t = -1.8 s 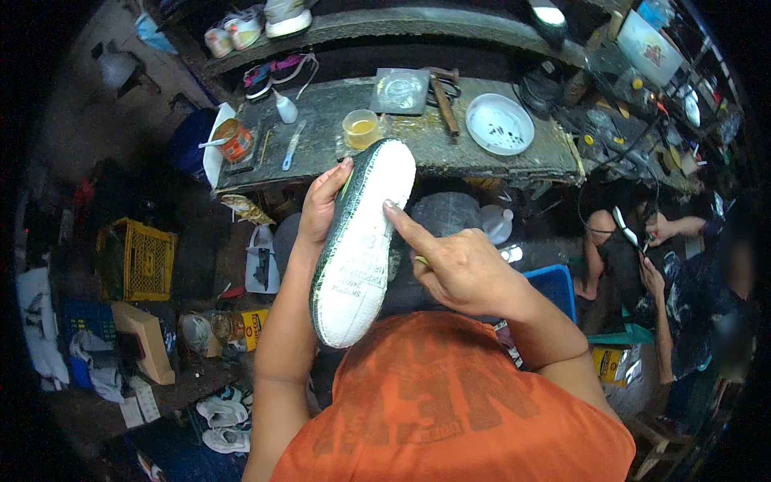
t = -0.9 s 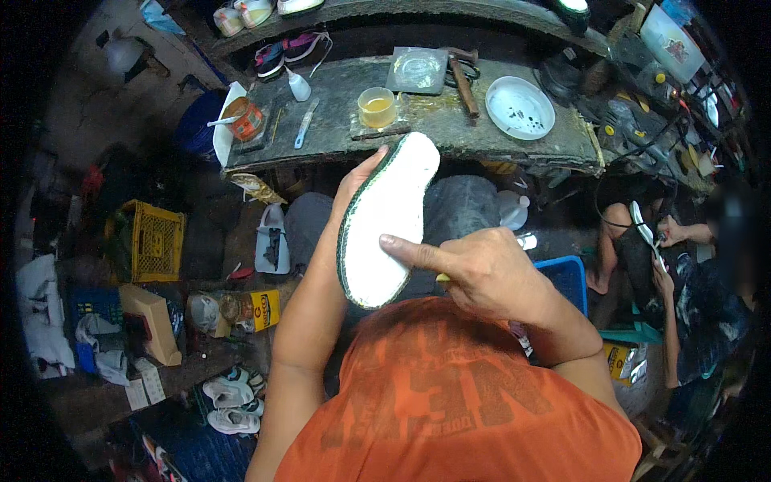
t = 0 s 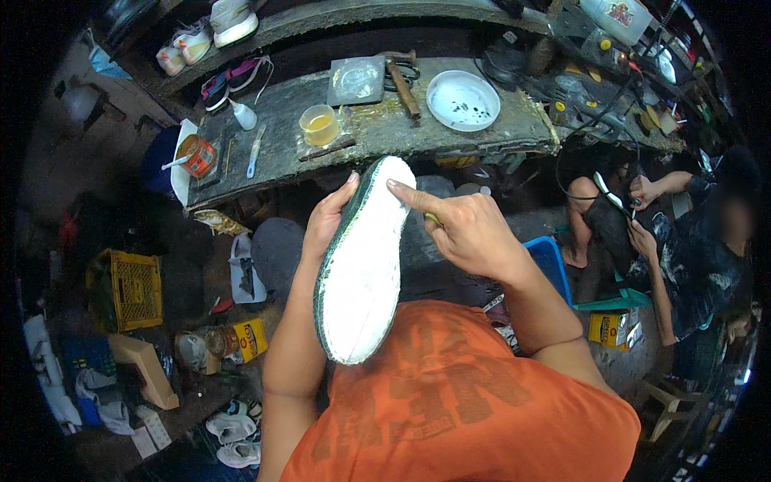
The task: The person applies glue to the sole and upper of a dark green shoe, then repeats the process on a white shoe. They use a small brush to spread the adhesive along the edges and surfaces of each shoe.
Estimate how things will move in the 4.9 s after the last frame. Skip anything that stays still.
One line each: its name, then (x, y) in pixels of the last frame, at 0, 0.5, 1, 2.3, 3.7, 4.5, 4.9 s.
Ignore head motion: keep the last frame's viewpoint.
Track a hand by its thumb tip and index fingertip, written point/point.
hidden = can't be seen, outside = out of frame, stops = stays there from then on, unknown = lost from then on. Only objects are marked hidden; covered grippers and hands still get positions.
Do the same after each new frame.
dark green shoe with white bottom: (363, 261) (368, 259) (367, 268) (399, 227) (375, 246) (346, 243) (354, 261)
small glue brush with yellow-green handle: (431, 218) (436, 228) hidden (472, 251) hidden hidden hidden
left hand: (350, 178)/(380, 183) (356, 177)/(384, 183) (352, 184)/(378, 192) (379, 159)/(404, 169) (369, 169)/(403, 176) (292, 237)/(322, 235) (293, 250)/(321, 243)
right hand: (436, 220)/(395, 183) (437, 230)/(398, 193) (434, 225)/(395, 194) (456, 258)/(413, 237) (446, 206)/(423, 179) (466, 167)/(451, 158) (421, 244)/(402, 209)

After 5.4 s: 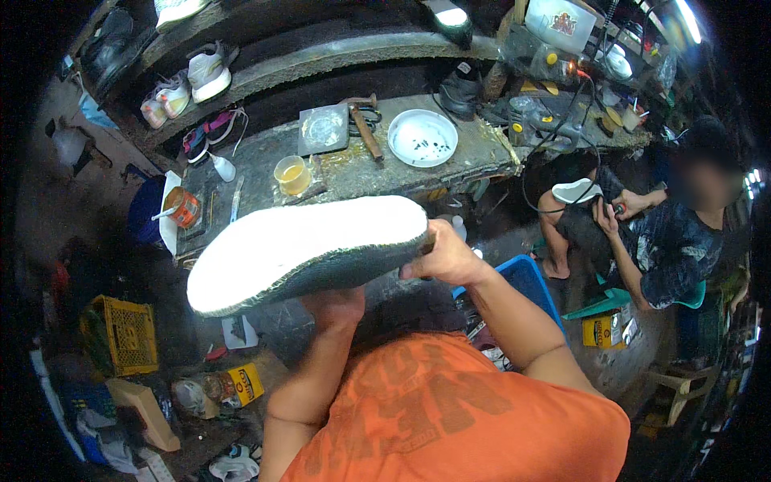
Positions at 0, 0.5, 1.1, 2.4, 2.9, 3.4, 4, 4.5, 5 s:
dark green shoe with white bottom: (311, 255) (401, 64) (394, 18) (393, 29) stops
white shoe with peach stripes: (173, 96) (173, 96) (173, 96) (173, 96) (173, 96) (178, 91) (169, 237) (289, 293) (305, 317)
small glue brush with yellow-green handle: hidden hidden hidden (324, 152) (393, 244) (423, 233) hidden hidden (383, 229)
left hand: (306, 270)/(319, 240) (320, 226)/(321, 215) (322, 260)/(323, 260) (306, 248)/(308, 262) (224, 261)/(224, 252) (181, 96)/(165, 91) (173, 313)/(183, 287) (217, 310)/(248, 267) (246, 309)/(304, 275)
right hand: (398, 273)/(387, 241) (431, 125)/(444, 114) (386, 45)/(416, 44) (301, 171)/(312, 160) (387, 250)/(394, 238) (408, 235)/(411, 233) (332, 216)/(332, 206) (273, 258)/(268, 252) (400, 176)/(384, 204)

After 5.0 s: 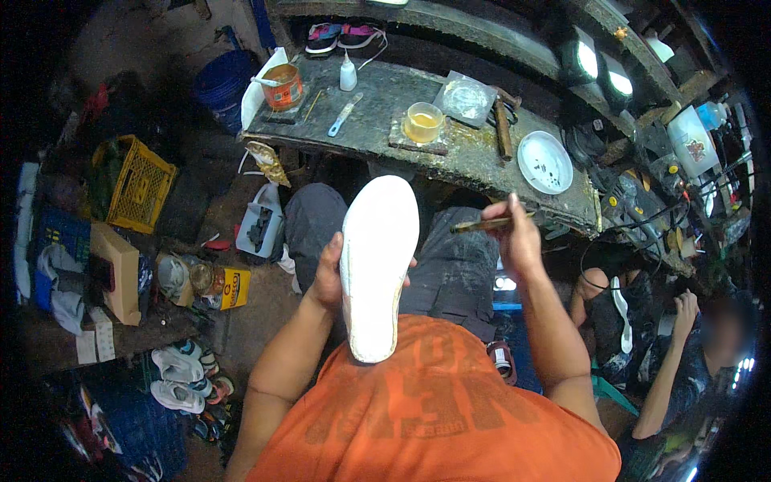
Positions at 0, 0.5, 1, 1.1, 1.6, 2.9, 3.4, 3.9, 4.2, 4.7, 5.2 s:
white shoe with peach stripes: (377, 265) (372, 248) (398, 224) (402, 222) (407, 221) (438, 252) (433, 253) (435, 251) (419, 242) (407, 231) (325, 255)
small glue brush with yellow-green handle: (488, 223) (515, 230) (478, 310) (469, 311) (465, 337) (523, 253) (503, 272) (491, 256) (484, 247) (468, 259) (490, 120)
left hand: (326, 227)/(398, 224) (329, 202)/(377, 202) (368, 162)/(412, 175) (374, 161)/(416, 174) (384, 158)/(422, 172) (432, 214)/(448, 217) (426, 216)/(444, 222) (428, 206)/(447, 215) (401, 186)/(434, 202) (385, 169)/(423, 182) (305, 237)/(309, 222)
right hand: (530, 188)/(500, 202) (517, 222)/(514, 219) (473, 309)/(445, 269) (467, 312)/(437, 269) (459, 330)/(428, 296) (506, 239)/(506, 201) (480, 257)/(474, 219) (492, 245)/(487, 200) (474, 257)/(465, 216) (464, 255)/(448, 213) (479, 120)/(479, 106)

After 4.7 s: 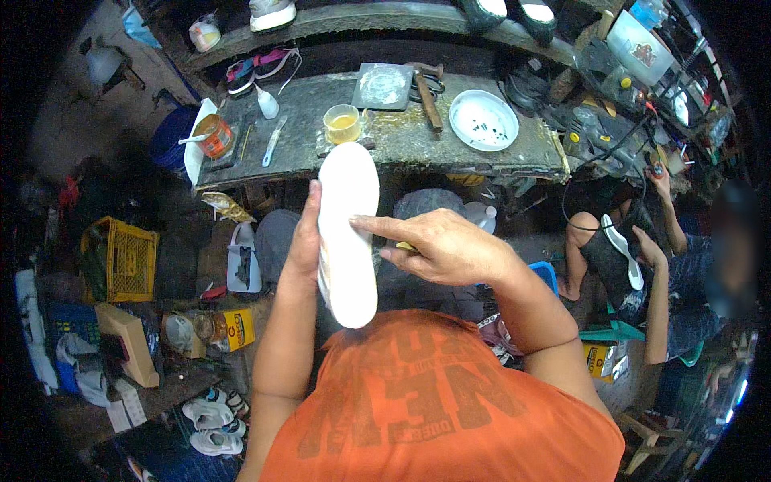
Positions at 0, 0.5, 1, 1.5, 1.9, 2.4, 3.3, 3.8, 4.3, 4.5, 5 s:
white shoe with peach stripes: (348, 235) (290, 277) (296, 270) (298, 244) (287, 242) (295, 229) (323, 234) (307, 235) (305, 239) stops
small glue brush with yellow-green handle: (406, 246) (397, 99) (364, 91) (374, 83) (371, 83) (366, 111) (393, 177) (415, 183) (414, 179) (417, 184) (419, 192)
left hand: (304, 184)/(350, 183) (265, 266)/(270, 251) (313, 277)/(277, 240) (316, 271)/(276, 219) (284, 269)/(270, 222) (330, 255)/(266, 207) (356, 257)/(306, 238) (327, 258)/(313, 236) (321, 264)/(311, 244) (320, 268)/(315, 248) (311, 269)/(317, 243)
right hand: (401, 243)/(370, 207) (385, 104)/(385, 90) (358, 96)/(360, 94) (364, 93)/(367, 95) (364, 92)/(366, 94) (368, 98)/(368, 102) (405, 168)/(403, 156) (420, 182)/(425, 157) (420, 180)/(425, 156) (422, 185)/(426, 157) (418, 201)/(428, 170)

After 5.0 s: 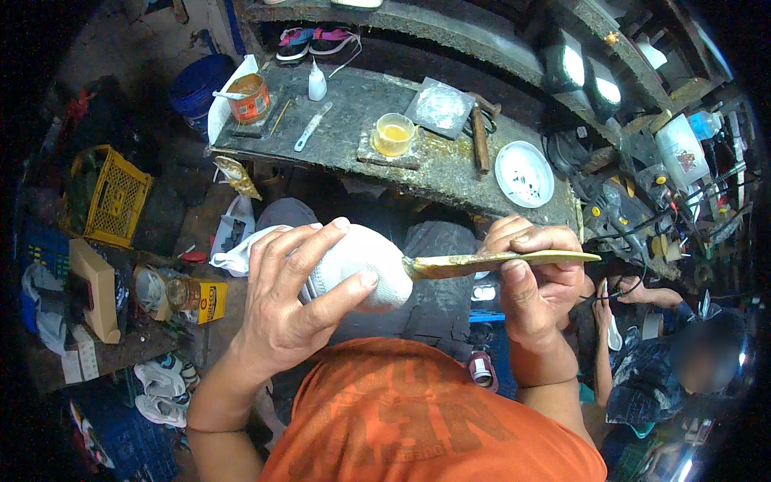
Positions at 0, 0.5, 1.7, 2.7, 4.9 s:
white shoe with peach stripes: (352, 265) (347, 263) (354, 294) (364, 277) (367, 286)
small glue brush with yellow-green handle: (501, 260) (499, 265) (502, 272) (496, 233) (499, 241)
left hand: (343, 292)/(375, 278) (334, 295)/(375, 270) (344, 344)/(364, 270) (378, 318)/(359, 224) (381, 313)/(360, 217)
right hand: (498, 268)/(515, 241) (487, 274)/(509, 253) (493, 291)/(515, 259) (517, 236)/(520, 204) (497, 249)/(509, 226)

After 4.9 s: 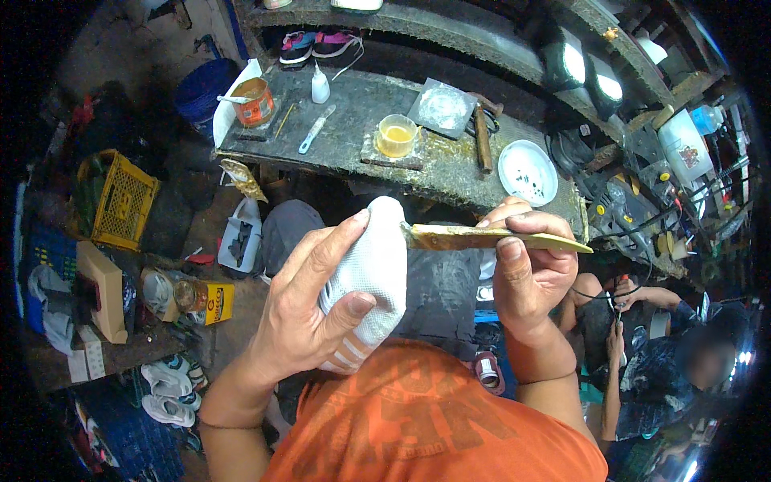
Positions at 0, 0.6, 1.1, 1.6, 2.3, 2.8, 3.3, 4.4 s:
small glue brush with yellow-green handle: (498, 239) (492, 256) (490, 273) (505, 216) (510, 216) (494, 242) (481, 244) (506, 263)
right hand: (496, 246)/(508, 223) (481, 268)/(504, 247) (472, 284)/(499, 270) (511, 227)/(521, 197) (516, 226)/(520, 199) (499, 254)/(506, 223) (508, 256)/(506, 217) (497, 275)/(514, 244)

